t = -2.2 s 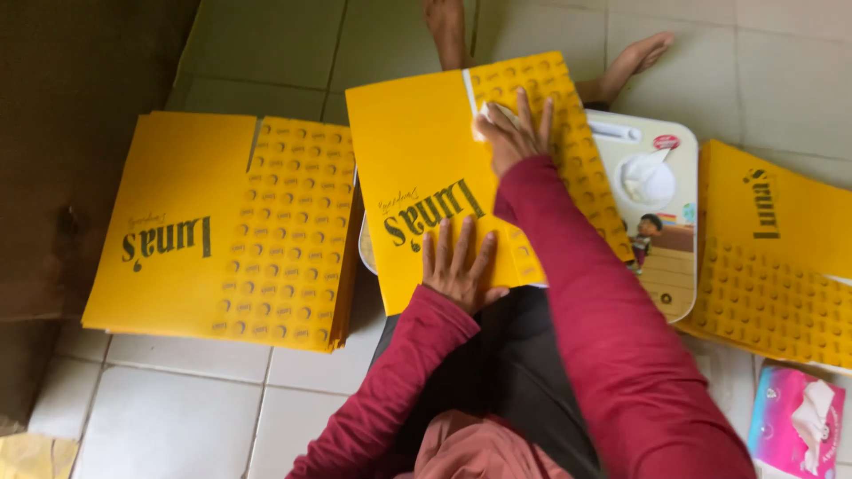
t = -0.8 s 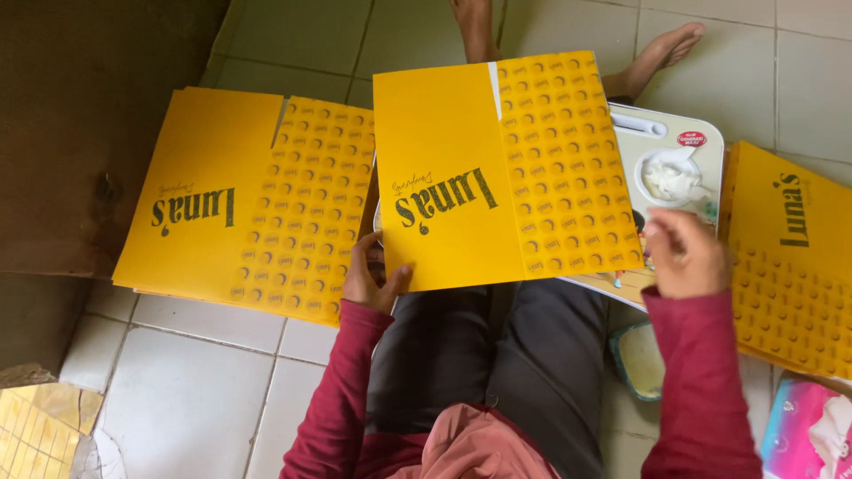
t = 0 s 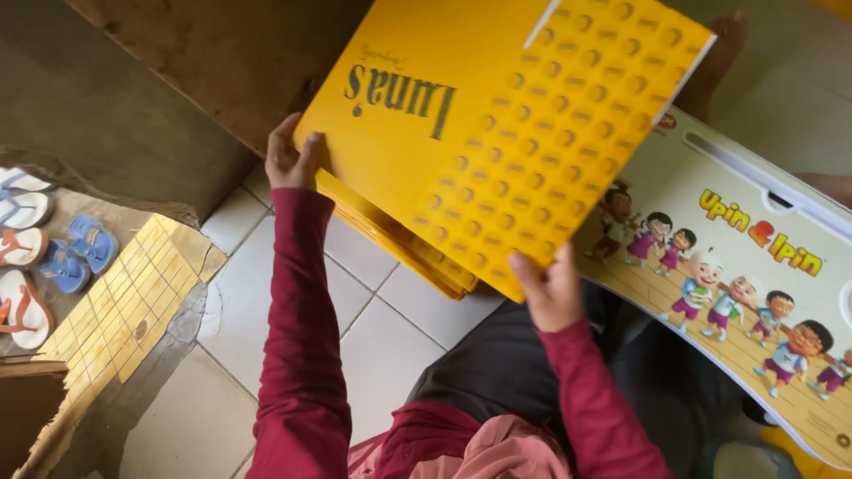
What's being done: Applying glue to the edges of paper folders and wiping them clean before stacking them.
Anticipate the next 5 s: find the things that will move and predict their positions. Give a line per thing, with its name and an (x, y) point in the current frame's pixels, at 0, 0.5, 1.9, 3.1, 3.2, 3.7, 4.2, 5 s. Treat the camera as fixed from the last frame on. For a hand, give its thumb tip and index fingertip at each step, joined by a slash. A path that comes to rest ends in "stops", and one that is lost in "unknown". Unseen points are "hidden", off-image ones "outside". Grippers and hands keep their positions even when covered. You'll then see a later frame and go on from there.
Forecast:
yellow Luna's paper folder: (493, 120) (430, 156) (435, 151) (426, 151) (431, 152) (429, 152) (415, 149) (415, 149)
yellow Luna's paper folder: (819, 459) (819, 459) (819, 459) (819, 459) (819, 459) (819, 459) (819, 459) outside
stack of yellow folders: (399, 237) (399, 237) (435, 162) (424, 163) (429, 165) (423, 164) (401, 164) (401, 164)
left hand: (314, 132)/(296, 117) (303, 146)/(291, 145) (282, 160)/(305, 155) (282, 164)/(286, 156) (287, 168)/(284, 165) (297, 153)/(317, 133) (572, 220)/(582, 189) outside
right hand: (514, 258)/(537, 219) (467, 267)/(518, 230) (430, 291)/(465, 265) (430, 285)/(483, 251) (445, 287)/(473, 266) (441, 284)/(467, 266) (772, 450)/(767, 441) outside

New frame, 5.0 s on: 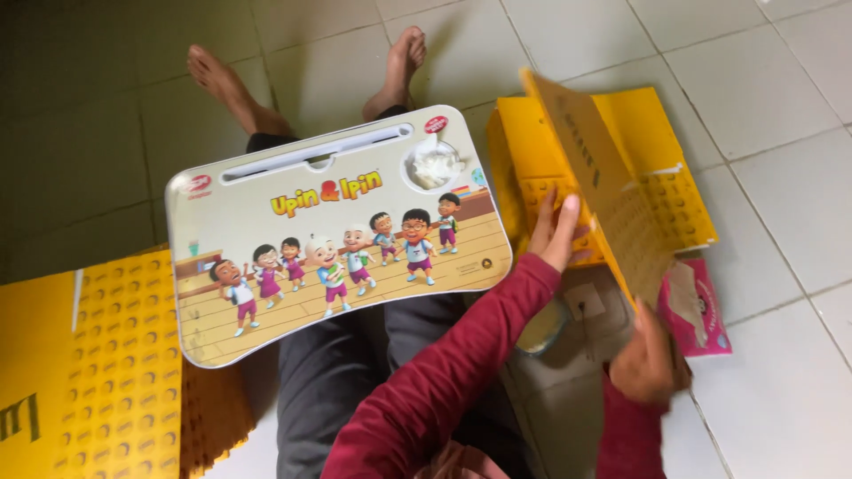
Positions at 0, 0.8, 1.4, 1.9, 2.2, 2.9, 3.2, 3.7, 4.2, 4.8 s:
yellow Luna's paper folder: (602, 193) (300, 241) (294, 234) (296, 226) (304, 225) stops
blue-tipped glue applicator stick: (583, 317) (583, 317) (583, 317) (583, 317) (586, 314) (592, 308) (599, 304) (537, 300) (523, 298) (534, 301)
left hand: (571, 200)/(551, 185) (310, 368)/(338, 366) (315, 361)/(331, 342) (274, 320)/(315, 299) (317, 314)/(338, 306) stops
right hand: (659, 324)/(640, 305) (406, 313)/(399, 290) (422, 297)/(424, 286) (399, 315)/(399, 304) (561, 313)/(561, 306) (599, 316)/(602, 311) (616, 302)/(615, 301) (539, 298)/(539, 293) (526, 295)/(523, 291) (549, 292)/(551, 289)

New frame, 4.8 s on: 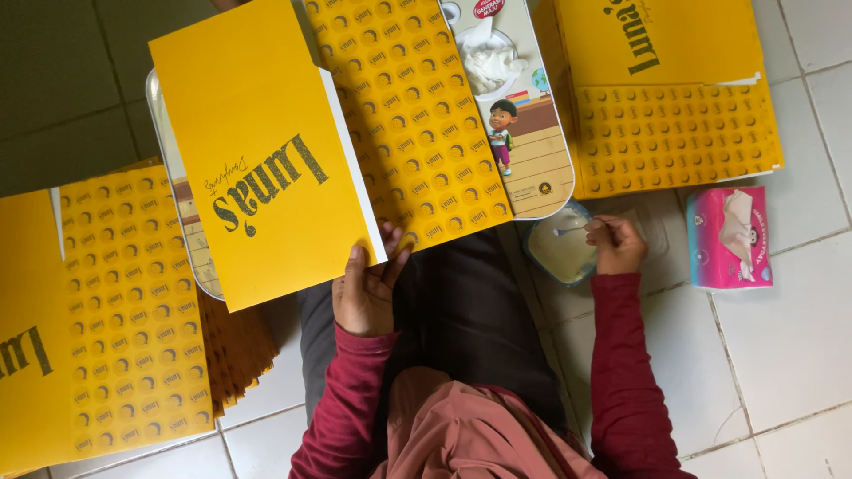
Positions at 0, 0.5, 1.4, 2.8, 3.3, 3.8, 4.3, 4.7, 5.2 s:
yellow Luna's paper folder: (335, 140) (332, 138) (322, 136) stops
blue-tipped glue applicator stick: (575, 230) (582, 234) (391, 221) (361, 206) (365, 223) (364, 228) (326, 131) (343, 203) (302, 151)
left hand: (356, 246)/(377, 233) (356, 246)/(380, 235) (378, 245)/(379, 230) (352, 246)/(365, 229) (357, 244)/(370, 226) stops
right hand: (596, 220)/(597, 218) (605, 225)/(609, 226) (421, 203)/(423, 195) (397, 190)/(392, 183) (401, 204)/(391, 196) (399, 208)/(392, 205) (362, 108)/(361, 105) (376, 176)/(372, 176) (340, 128)/(326, 129)

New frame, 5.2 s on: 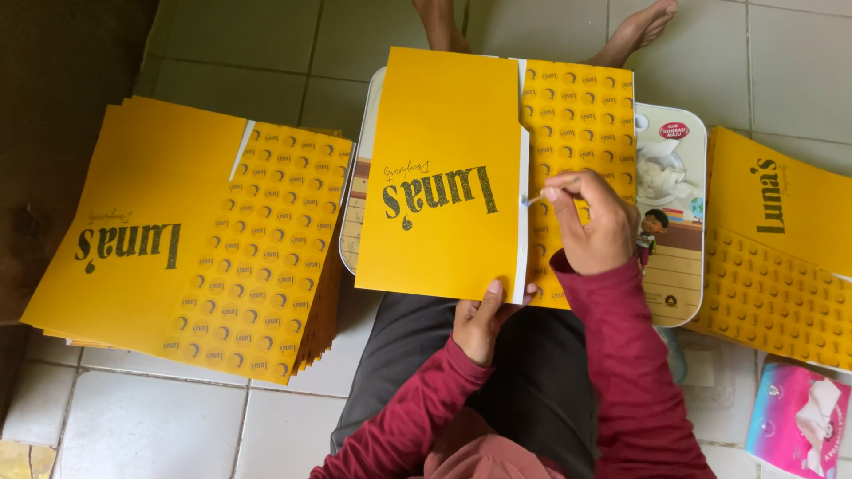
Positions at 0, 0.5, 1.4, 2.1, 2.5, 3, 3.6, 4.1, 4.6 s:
blue-tipped glue applicator stick: (545, 196) (542, 219) (539, 161) (541, 153) (540, 126) (541, 124) (545, 176) (544, 242) (545, 244)
right hand: (560, 186)/(551, 183) (559, 208)/(552, 210) (552, 141)/(548, 142) (553, 134)/(545, 133) (552, 106)/(546, 107) (548, 105)/(544, 104) (552, 163)/(546, 159) (556, 233)/(541, 230) (562, 240)/(547, 234)

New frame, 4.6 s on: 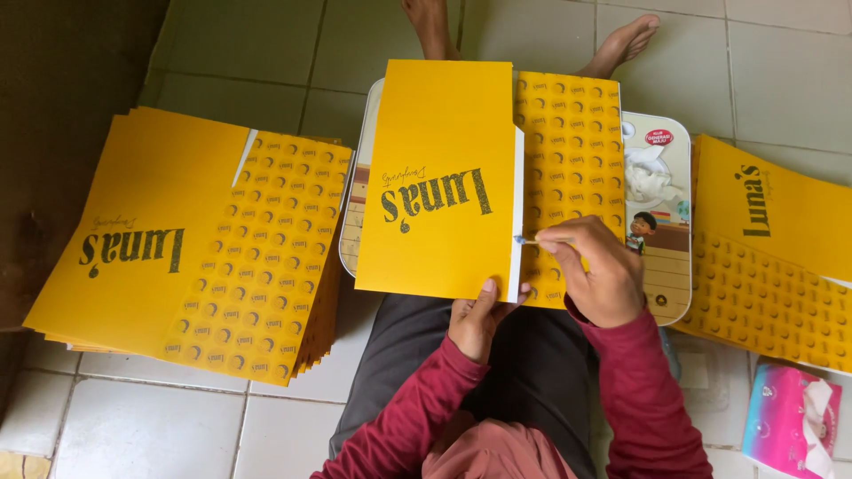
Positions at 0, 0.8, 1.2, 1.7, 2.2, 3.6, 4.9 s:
yellow Luna's paper folder: (495, 184) (507, 183) (516, 195) (512, 193) stops
blue-tipped glue applicator stick: (537, 242) (704, 360) (656, 351) (651, 342) (682, 355) (649, 344) (692, 362)
left hand: (493, 279)/(503, 270) (489, 296)/(489, 277) (485, 310)/(487, 274) (480, 311)/(484, 290) (479, 300)/(483, 293) (488, 299)/(485, 285) (493, 297)/(495, 290)
right hand: (552, 238)/(537, 232) (733, 364)/(740, 367) (661, 351)/(665, 350) (660, 340)/(663, 339) (712, 358)/(714, 356) (656, 344)/(655, 341) (735, 371)/(738, 368)

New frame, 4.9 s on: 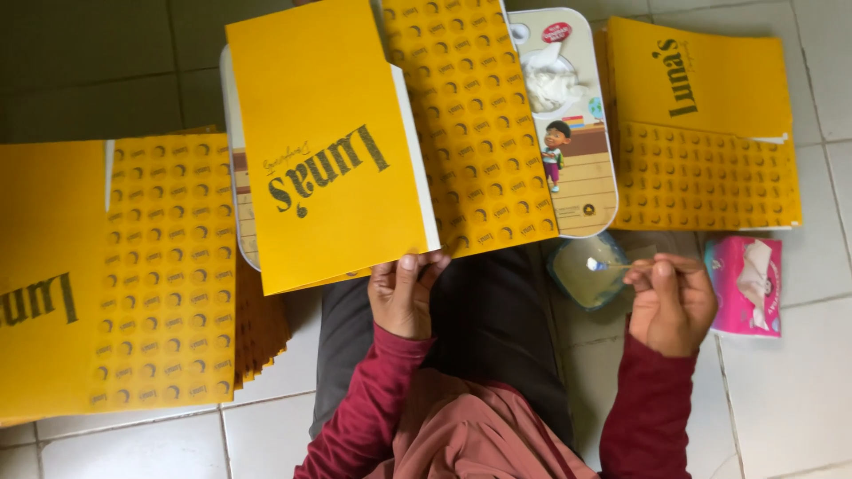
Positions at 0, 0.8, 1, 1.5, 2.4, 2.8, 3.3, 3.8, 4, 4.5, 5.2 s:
yellow Luna's paper folder: (393, 140) (378, 136) (379, 136) (378, 137) (385, 138) (400, 141) (425, 139) (403, 135) (401, 133) (394, 129) (385, 137)
blue-tipped glue applicator stick: (620, 266) (437, 271) (438, 272) (439, 275) (448, 280) (719, 285) (653, 279) (645, 288) stops
left hand: (408, 258)/(409, 250) (415, 252)/(418, 256) (416, 251)/(418, 258) (414, 251)/(415, 261) (415, 253)/(421, 257) (405, 262)/(415, 266) (422, 253)/(428, 252) (409, 263)/(392, 237) (398, 264)/(387, 237) (406, 261)/(397, 234) (408, 256)/(400, 227)
right hand: (659, 264)/(662, 260) (463, 272)/(464, 273) (470, 276)/(472, 278) (466, 279)/(469, 281) (471, 285)/(468, 280) (753, 299)/(751, 304) (652, 288)/(658, 289) (658, 296)/(664, 289) (499, 313)/(497, 295) (481, 241)/(479, 244) (464, 249)/(473, 222)

